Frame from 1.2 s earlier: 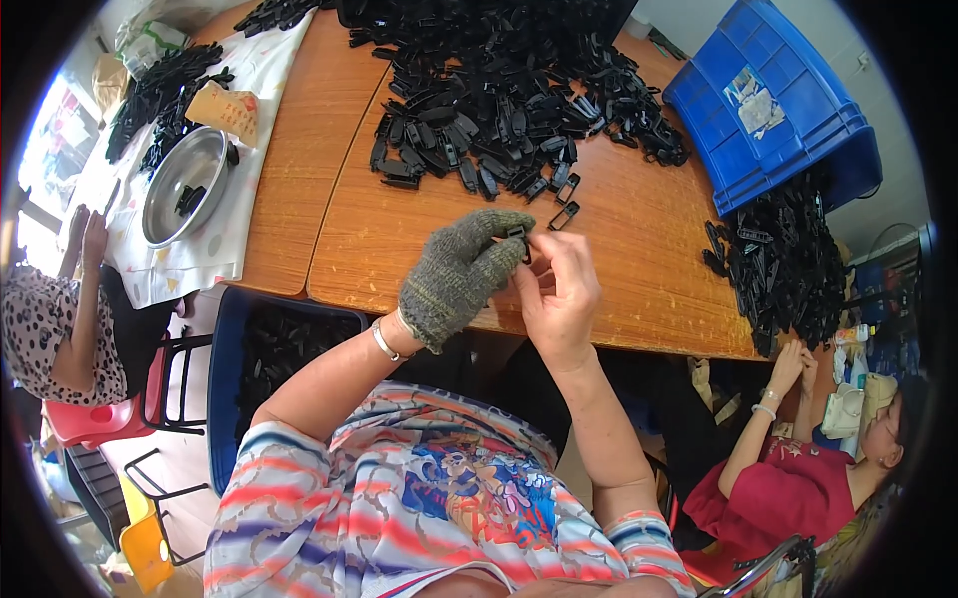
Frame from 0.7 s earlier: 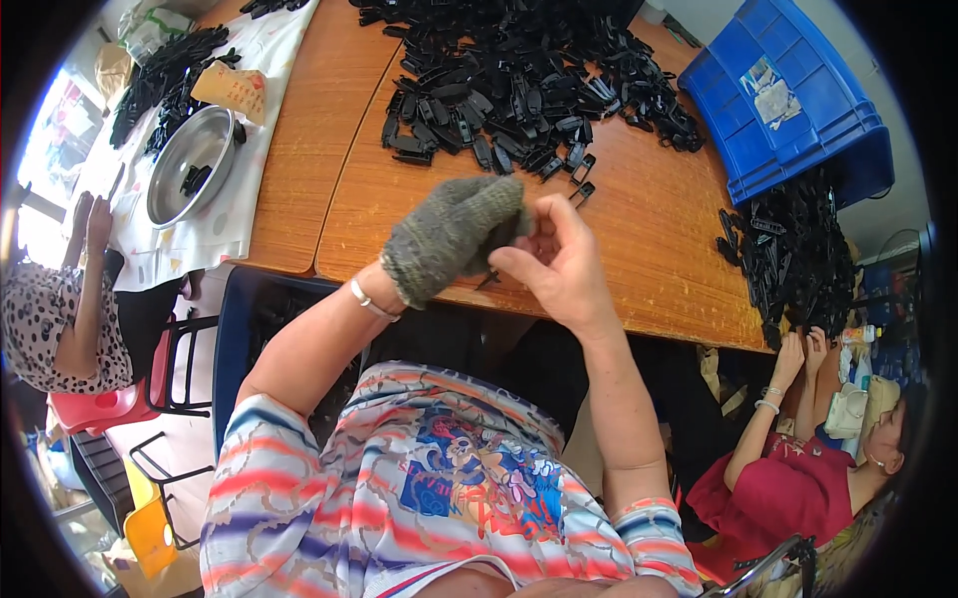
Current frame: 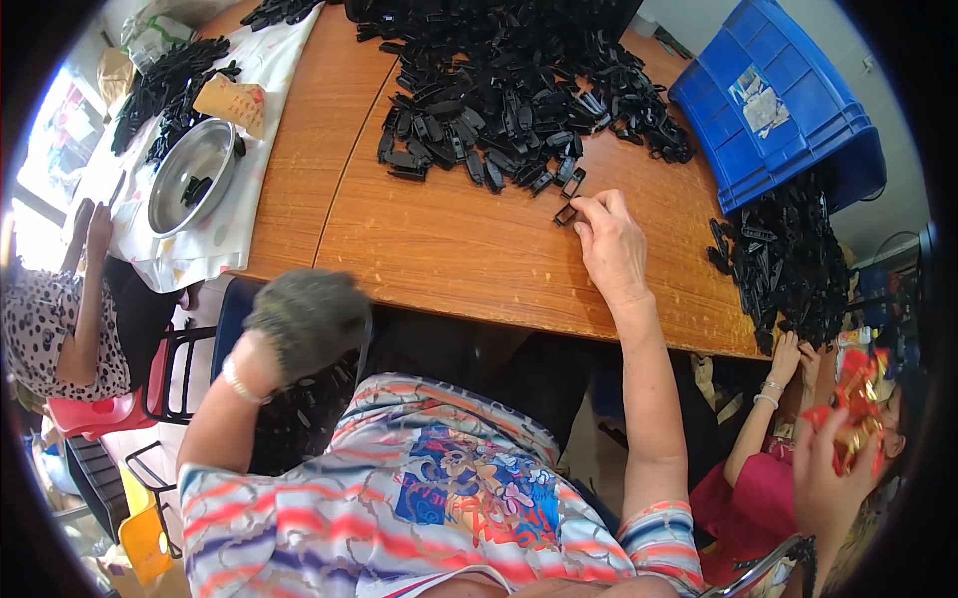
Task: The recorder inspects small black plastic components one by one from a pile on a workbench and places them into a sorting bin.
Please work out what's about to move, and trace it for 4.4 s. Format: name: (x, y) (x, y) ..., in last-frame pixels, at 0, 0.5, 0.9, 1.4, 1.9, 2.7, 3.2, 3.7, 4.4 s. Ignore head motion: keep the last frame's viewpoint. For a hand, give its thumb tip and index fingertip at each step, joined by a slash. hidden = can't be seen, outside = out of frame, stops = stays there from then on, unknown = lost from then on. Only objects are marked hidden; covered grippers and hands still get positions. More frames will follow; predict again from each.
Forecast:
black plastic open frame piece: (567, 214) (556, 221) (548, 229) (553, 236) (545, 218) (530, 230) (530, 239) (524, 250) hidden
black plastic insert piece: hidden hidden hidden hidden (492, 208) (505, 218) (514, 225) (510, 238) hidden
left hand: (361, 338)/(351, 323) (457, 188)/(474, 174) (478, 173)/(488, 167) (480, 196)/(485, 185) (484, 216)/(475, 200) (515, 239)/(522, 217) (512, 239)/(516, 221) (512, 254)/(519, 228) (505, 245)/(505, 246)
right hand: (580, 225)/(578, 205) (558, 237)/(559, 226) (550, 243)/(549, 227) (553, 240)/(562, 236) (540, 230)/(551, 216) (529, 240)/(530, 229) (522, 256)/(530, 234) (513, 263)/(526, 241) (477, 264)/(504, 236)

